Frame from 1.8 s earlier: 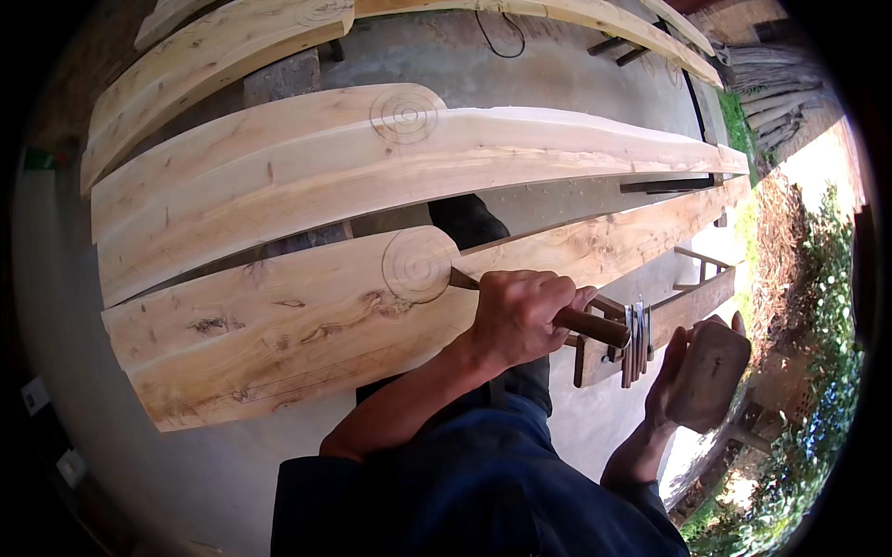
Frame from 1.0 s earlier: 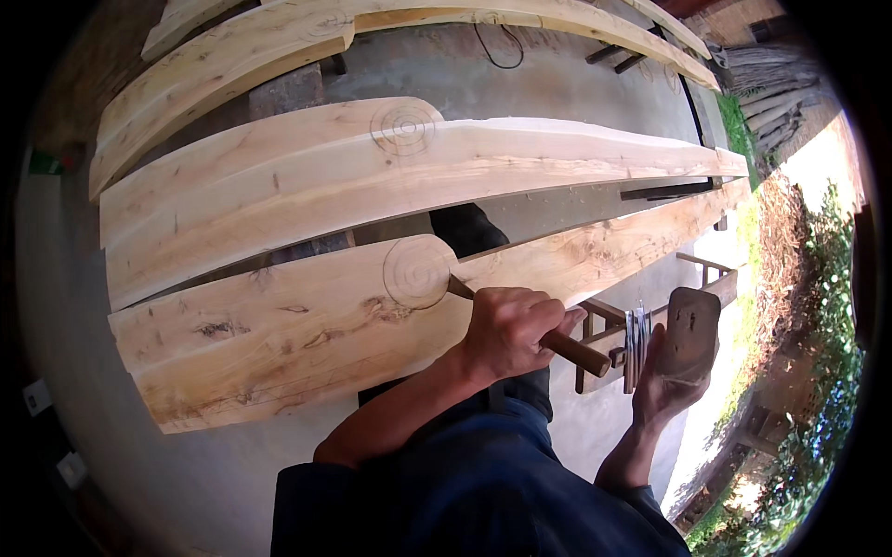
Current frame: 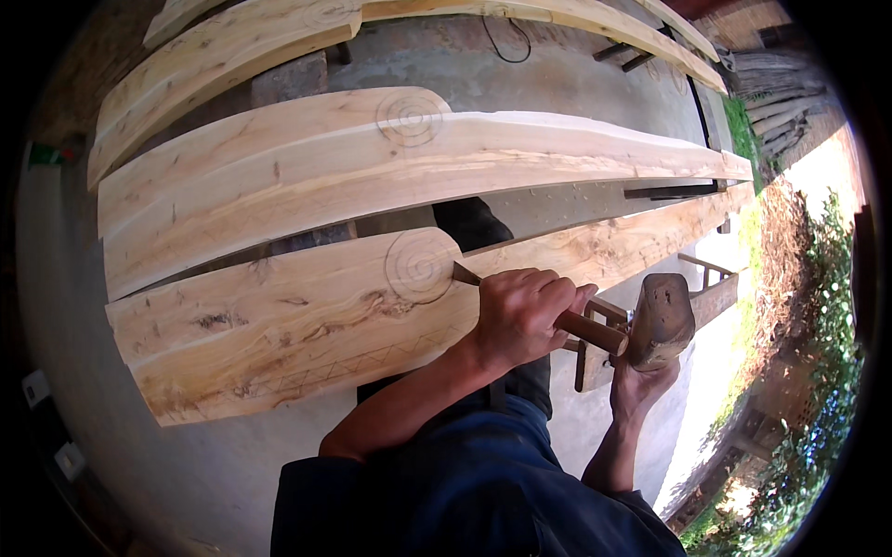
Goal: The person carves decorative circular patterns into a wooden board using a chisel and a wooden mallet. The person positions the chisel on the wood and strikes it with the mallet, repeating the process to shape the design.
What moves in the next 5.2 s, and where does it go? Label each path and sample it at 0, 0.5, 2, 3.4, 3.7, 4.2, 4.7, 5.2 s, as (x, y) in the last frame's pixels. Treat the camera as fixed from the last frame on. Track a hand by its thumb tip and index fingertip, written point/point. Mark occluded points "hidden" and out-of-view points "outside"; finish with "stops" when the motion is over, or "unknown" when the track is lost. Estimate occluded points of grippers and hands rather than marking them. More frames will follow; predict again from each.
wooden mallet: (659, 324) (661, 318) (553, 281) (532, 271) stops
wide flared-blade chisel: (548, 312) (548, 294) (535, 385) (666, 340) (649, 343) (649, 336) (655, 344) (655, 344)
left hand: (584, 288)/(551, 311) (588, 271)/(552, 295) (585, 391)/(548, 402) (528, 365)/(538, 360) (510, 369)/(520, 366) (520, 367)/(526, 363) (513, 368)/(520, 365) (513, 369)/(516, 366)
right hand: (620, 331)/(632, 327) (619, 322)/(637, 314) (554, 307)/(579, 273) (663, 328)/(661, 325) (650, 330)/(649, 326) (652, 331)/(651, 330) (624, 352)/(625, 352) (623, 346)/(624, 351)

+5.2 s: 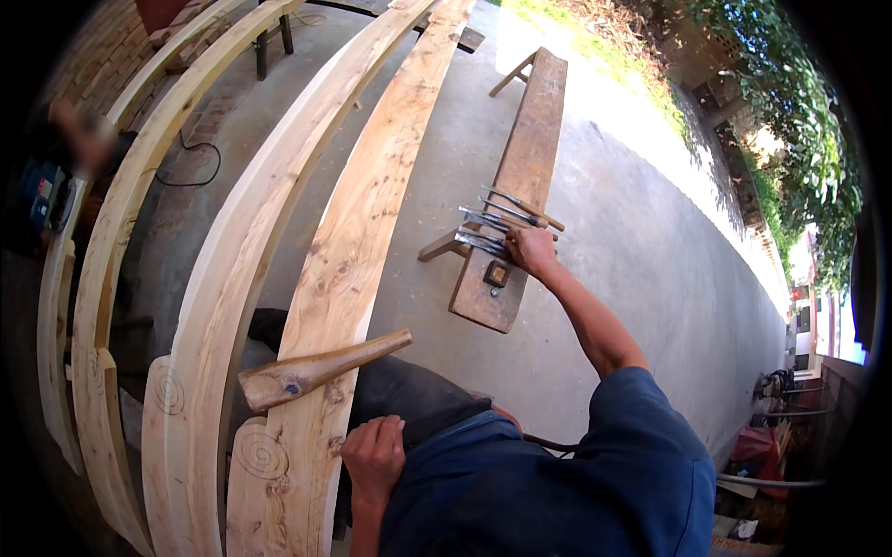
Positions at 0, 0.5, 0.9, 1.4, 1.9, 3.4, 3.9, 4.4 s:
wooden mallet: (305, 376) (305, 376) (305, 376) (305, 376) (305, 376) (302, 369) (334, 374) (353, 351)
narrow gouge with dark wooden handle: (513, 242) (512, 241) (514, 231) (570, 273) (547, 270) (275, 519) (255, 484) (253, 470)
left hand: (398, 423)/(396, 422) (400, 423)/(396, 422) (402, 422)/(400, 424) (399, 425)/(397, 424) (403, 424)/(400, 423) (326, 478)/(304, 476) (314, 425)/(305, 450) (302, 403)/(296, 438)
right hand: (505, 244)/(513, 244) (504, 241)/(508, 236) (509, 237)/(514, 232) (555, 271)/(556, 270) (529, 270)/(532, 271) (306, 383)/(295, 333) (349, 374)/(339, 375) (369, 350)/(367, 359)

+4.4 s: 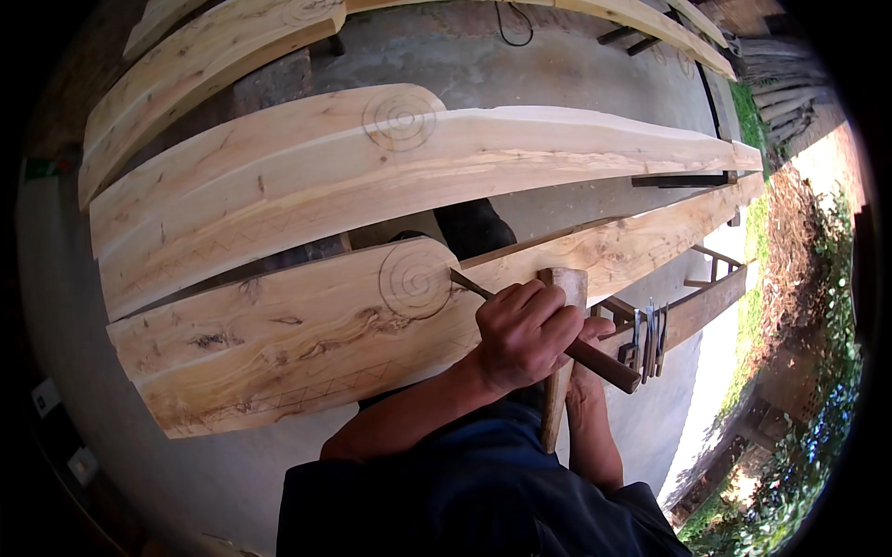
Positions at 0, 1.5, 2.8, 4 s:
wooden mallet: (564, 304) (688, 305) (748, 344) (696, 328)
narrow gouge with dark wooden handle: (548, 331) (553, 301) (547, 296) (546, 317)
left hand: (599, 321)/(554, 333) (596, 271)/(550, 299) (592, 269)/(546, 304) (593, 292)/(555, 318)
right hand: (574, 316)/(559, 317) (647, 308)/(725, 271) (721, 328)/(779, 305) (648, 332)/(664, 323)

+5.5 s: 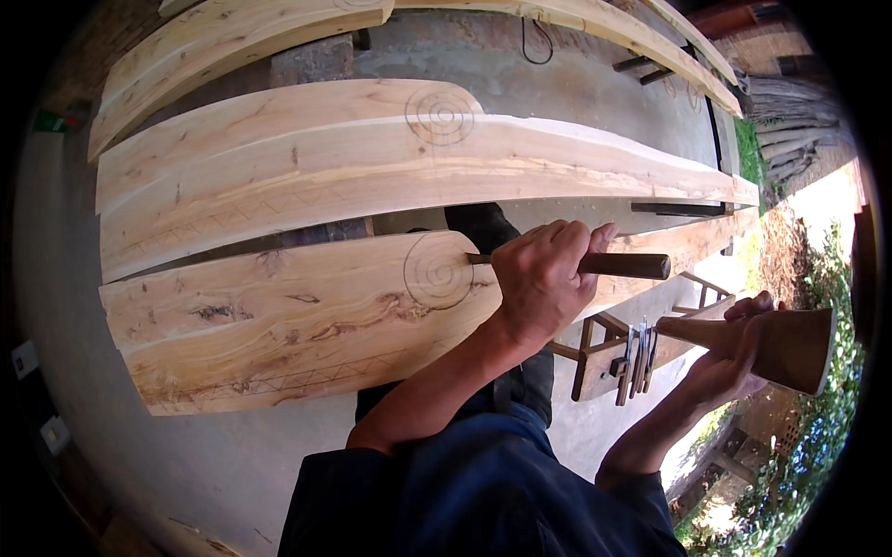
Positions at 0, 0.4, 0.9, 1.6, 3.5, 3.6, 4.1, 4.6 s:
wooden mallet: (774, 345) (797, 331) (682, 258) (696, 304) (795, 274) (667, 178) (798, 276) (612, 272)
narrow gouge with dark wooden handle: (569, 263) (567, 265) (560, 269) (569, 290) (564, 235) (553, 234) (562, 234) (420, 175)
left hand: (587, 241)/(580, 252) (598, 237)/(571, 263) (591, 236)/(558, 269) (613, 267)/(577, 290) (590, 198)/(563, 229) (584, 197)/(556, 233) (587, 199)/(557, 236) (472, 134)/(448, 210)
right hand: (756, 320)/(775, 301) (770, 285)/(801, 270) (666, 279)/(706, 244) (651, 308)/(669, 298) (798, 239)/(814, 219) (685, 215)/(719, 165) (753, 228)/(778, 206) (583, 275)/(586, 280)

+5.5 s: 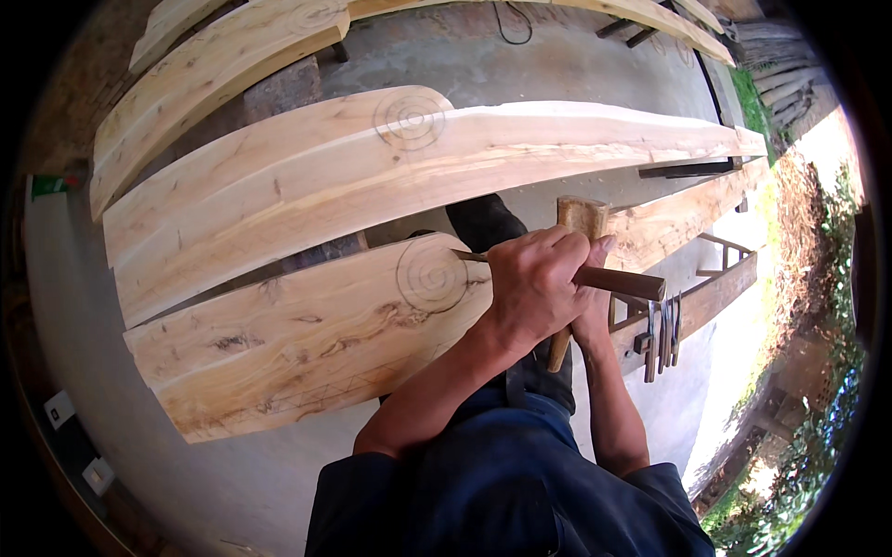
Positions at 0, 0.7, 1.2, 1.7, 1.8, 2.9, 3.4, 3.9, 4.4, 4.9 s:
wooden mallet: (580, 237) (582, 234) (602, 248) (673, 180) (691, 193) (668, 234) (632, 245) (620, 251) (624, 251) (627, 248)
narrow gouge with dark wooden handle: (560, 272) (561, 266) (557, 229) (553, 227) (553, 231) (567, 264) (546, 241) (516, 193) (508, 191) (534, 216)
left hand: (600, 249)/(568, 269) (601, 235)/(566, 263) (587, 194)/(562, 225) (582, 192)/(557, 224) (582, 196)/(555, 229) (613, 227)/(572, 255) (583, 202)/(548, 237) (535, 159)/(511, 202) (520, 155)/(499, 196) (561, 175)/(544, 203)
right hand: (584, 245)/(562, 260) (593, 247)/(563, 249) (567, 262)/(575, 254) (668, 212)/(709, 168) (678, 210)/(720, 168) (625, 249)/(640, 243) (596, 262)/(609, 254) (588, 271)/(603, 262) stops

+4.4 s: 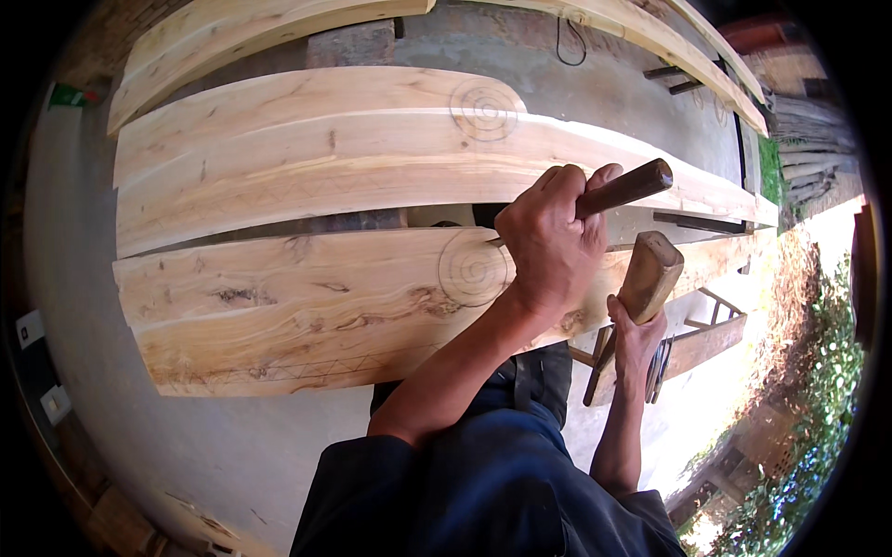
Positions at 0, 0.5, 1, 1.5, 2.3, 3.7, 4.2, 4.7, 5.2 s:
wooden mallet: (645, 285) (649, 284) (791, 263) (821, 245) (610, 276) (570, 271) (571, 269) (570, 269) (594, 244)
narrow gouge with dark wooden handle: (581, 206) (595, 234) (585, 220) (594, 220) (454, 186) (510, 172) (539, 173) (530, 177) (537, 183)
left hand: (599, 176)/(572, 208) (629, 204)/(608, 225) (613, 186)/(580, 223) (616, 182)/(583, 221) (494, 134)/(468, 214) (554, 140)/(496, 195) (586, 152)/(533, 201) (580, 156)/(514, 203) (589, 167)/(518, 211)
right hand: (611, 300)/(626, 293) (614, 298)/(627, 291) (764, 245)/(778, 226) (800, 195)/(821, 174) (578, 293)/(586, 288) (550, 294)/(563, 275) (551, 293)/(564, 274) (551, 294)/(565, 273) (575, 273)/(593, 248)

